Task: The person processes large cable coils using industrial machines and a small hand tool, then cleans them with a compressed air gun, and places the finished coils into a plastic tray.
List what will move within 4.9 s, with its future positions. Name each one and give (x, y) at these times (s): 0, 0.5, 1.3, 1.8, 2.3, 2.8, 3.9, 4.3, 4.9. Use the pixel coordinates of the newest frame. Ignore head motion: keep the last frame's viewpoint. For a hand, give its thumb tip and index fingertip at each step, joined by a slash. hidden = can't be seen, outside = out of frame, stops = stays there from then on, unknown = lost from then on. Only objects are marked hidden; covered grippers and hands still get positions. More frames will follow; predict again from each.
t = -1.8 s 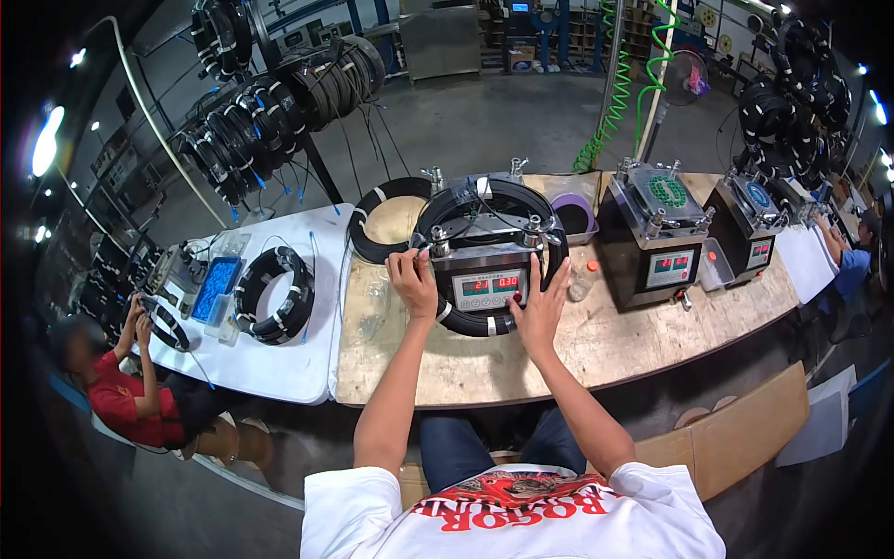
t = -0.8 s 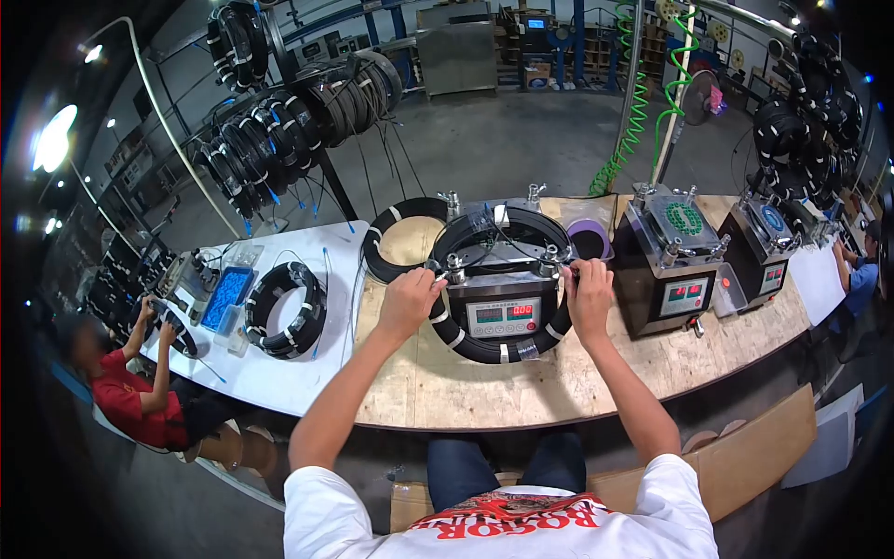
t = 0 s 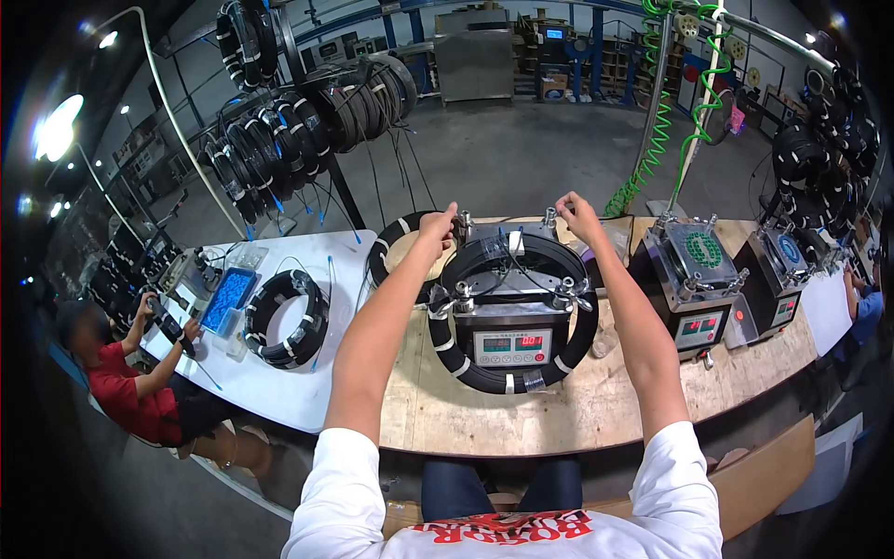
left hand: (456, 203)/(452, 220) (454, 213)/(455, 231) (453, 254)/(456, 254) (438, 260)/(447, 273) (431, 292)/(441, 303) (426, 295)/(442, 310) (465, 356)/(433, 344) (465, 355)/(437, 344) (425, 298)/(433, 294)
right hand: (558, 206)/(559, 206) (554, 202)/(561, 195) (558, 251)/(561, 236) (578, 251)/(571, 264) (599, 290)/(588, 309) (591, 317)/(593, 306) (567, 347)/(593, 335) (598, 287)/(588, 293) (595, 273)/(582, 276)

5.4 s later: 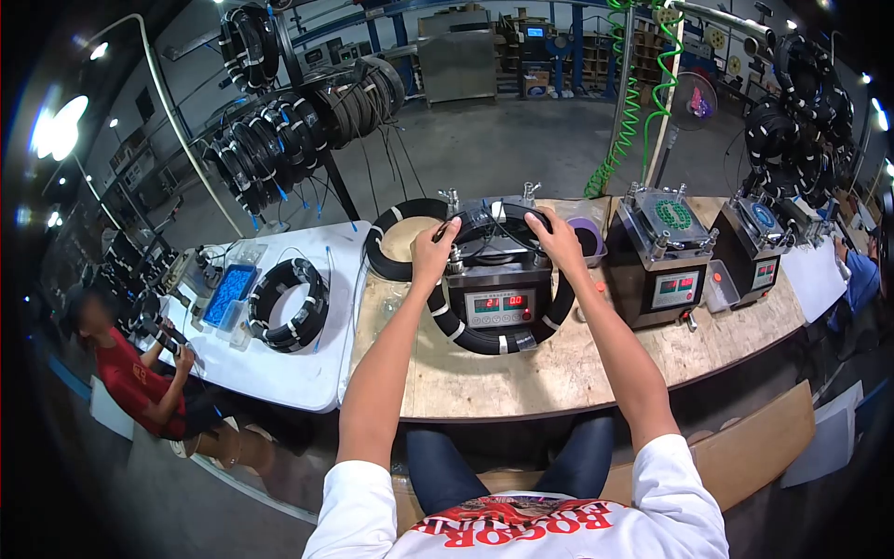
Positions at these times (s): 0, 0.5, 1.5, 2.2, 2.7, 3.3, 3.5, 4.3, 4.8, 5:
left hand: (453, 222)/(449, 229) (465, 261)/(436, 239) (442, 240)/(442, 224) (458, 249)/(433, 225) (449, 266)/(426, 249) (454, 304)/(423, 295) (454, 304)/(424, 294) (417, 263)/(429, 271) (417, 259)/(439, 277) (418, 261)/(436, 278)
right hand: (531, 216)/(539, 209) (543, 252)/(560, 227) (540, 234)/(551, 210) (545, 240)/(563, 211) (556, 261)/(570, 236) (549, 301)/(577, 282) (564, 287)/(577, 276) (574, 248)/(566, 255) (572, 264)/(569, 259) (555, 291)/(575, 279)

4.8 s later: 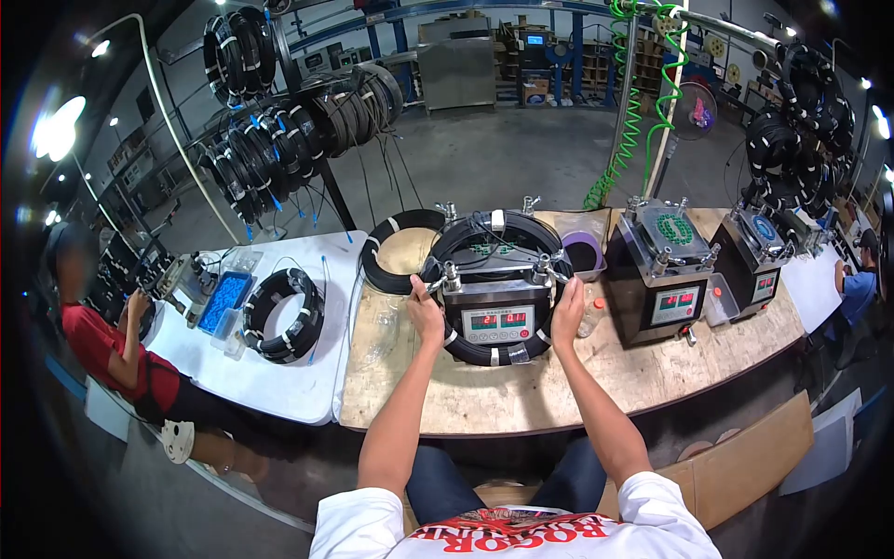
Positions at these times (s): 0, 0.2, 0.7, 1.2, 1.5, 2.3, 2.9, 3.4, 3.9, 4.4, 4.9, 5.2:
left hand: (413, 275)/(436, 293) (414, 277)/(433, 294) (455, 324)/(423, 321) (456, 327)/(423, 319) (457, 323)/(426, 320) (417, 259)/(438, 286) (464, 234)/(455, 216) (424, 253)/(430, 237) (440, 274)/(428, 253) (441, 293)/(418, 280) (439, 306)/(417, 297) (440, 306)/(418, 297)
right hand: (572, 281)/(569, 276) (554, 309)/(574, 296) (542, 326)/(574, 310) (574, 262)/(568, 269) (568, 242)/(564, 264) (568, 242)/(562, 267) (534, 224)/(533, 215) (553, 236)/(548, 221) (574, 251)/(563, 249) (576, 297)/(567, 297) stops

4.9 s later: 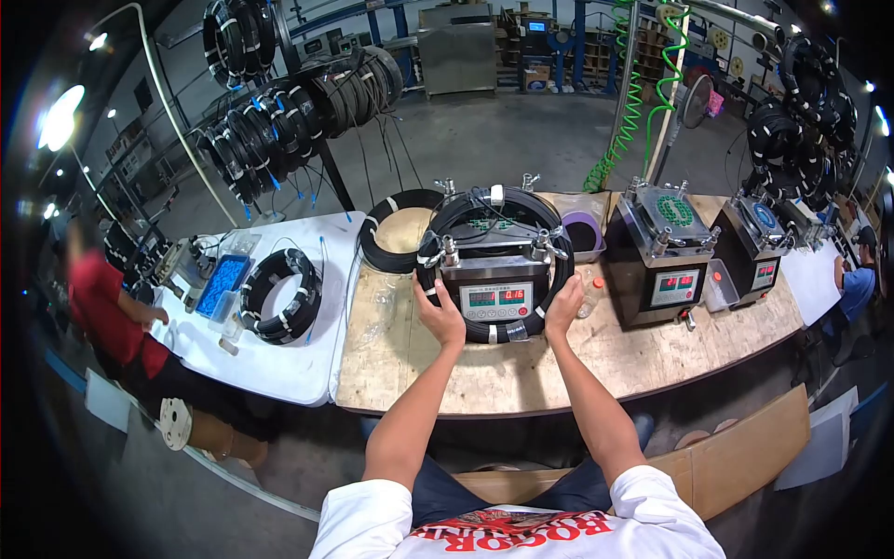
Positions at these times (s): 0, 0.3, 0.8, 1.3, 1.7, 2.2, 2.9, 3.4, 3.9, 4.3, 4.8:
left hand: (437, 281)/(414, 273) (438, 282)/(416, 272) (444, 291)/(416, 286) (445, 289)/(421, 283) (415, 234)/(415, 233) (432, 211)/(431, 228) (424, 259)/(419, 250) (453, 303)/(421, 297) (453, 302)/(423, 294) (454, 303)/(424, 294) (443, 253)/(408, 244)
right hand: (577, 275)/(565, 279) (577, 274)/(565, 277) (575, 271)/(564, 272) (546, 216)/(551, 208) (547, 216)/(551, 209) (560, 223)/(556, 222) (562, 265)/(574, 251) (555, 281)/(577, 266) (547, 287)/(576, 273) (560, 238)/(574, 218) (560, 240)/(571, 223)

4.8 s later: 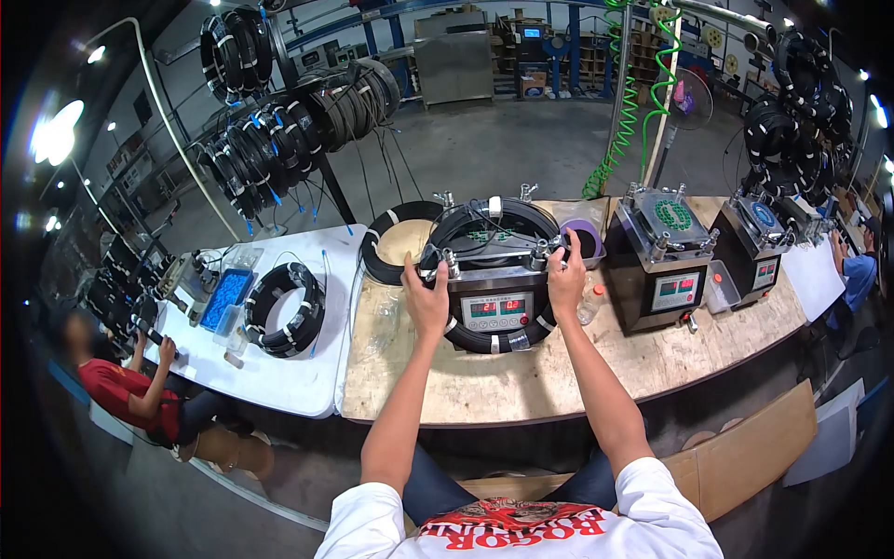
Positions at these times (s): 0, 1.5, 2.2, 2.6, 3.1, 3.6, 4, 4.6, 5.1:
left hand: (444, 266)/(409, 258) (459, 318)/(425, 312) (459, 317)/(427, 309) (413, 259)/(429, 261) (415, 245)/(427, 248) (415, 254)/(420, 251) (430, 275)/(417, 259) (439, 278)/(421, 253) (436, 278)/(423, 251)
right hand: (559, 250)/(569, 232) (550, 302)/(575, 282) (557, 224)/(554, 242) (559, 224)/(559, 245) (560, 224)/(559, 245) (561, 225)/(559, 245) (565, 229)/(559, 241) (575, 261)/(569, 250) (547, 309)/(573, 294)

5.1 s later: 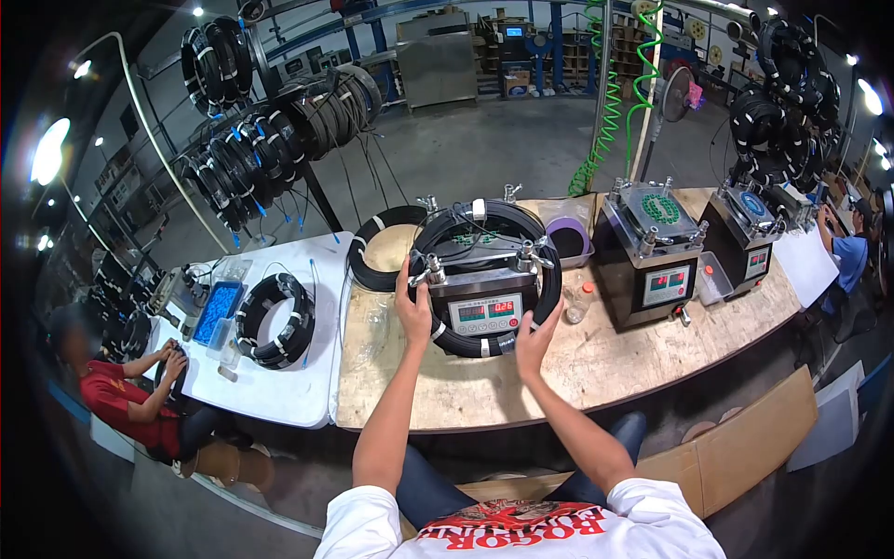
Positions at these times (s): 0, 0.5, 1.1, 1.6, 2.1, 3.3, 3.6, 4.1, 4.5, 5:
left hand: (422, 283)/(407, 258) (452, 327)/(415, 315) (460, 334)/(451, 324) (453, 322)/(422, 308) (418, 261)/(410, 254) (433, 301)/(403, 295) (449, 326)/(413, 322) (448, 326)/(414, 321) (449, 328)/(414, 321) (420, 268)/(390, 260)
right hand: (535, 310)/(561, 293) (526, 320)/(560, 303) (549, 224)/(545, 229) (542, 221)/(543, 243) (546, 225)/(543, 240) (533, 312)/(562, 294) (534, 312)/(563, 294) (546, 267)/(566, 249) (549, 250)/(548, 226) (550, 251)/(550, 226)

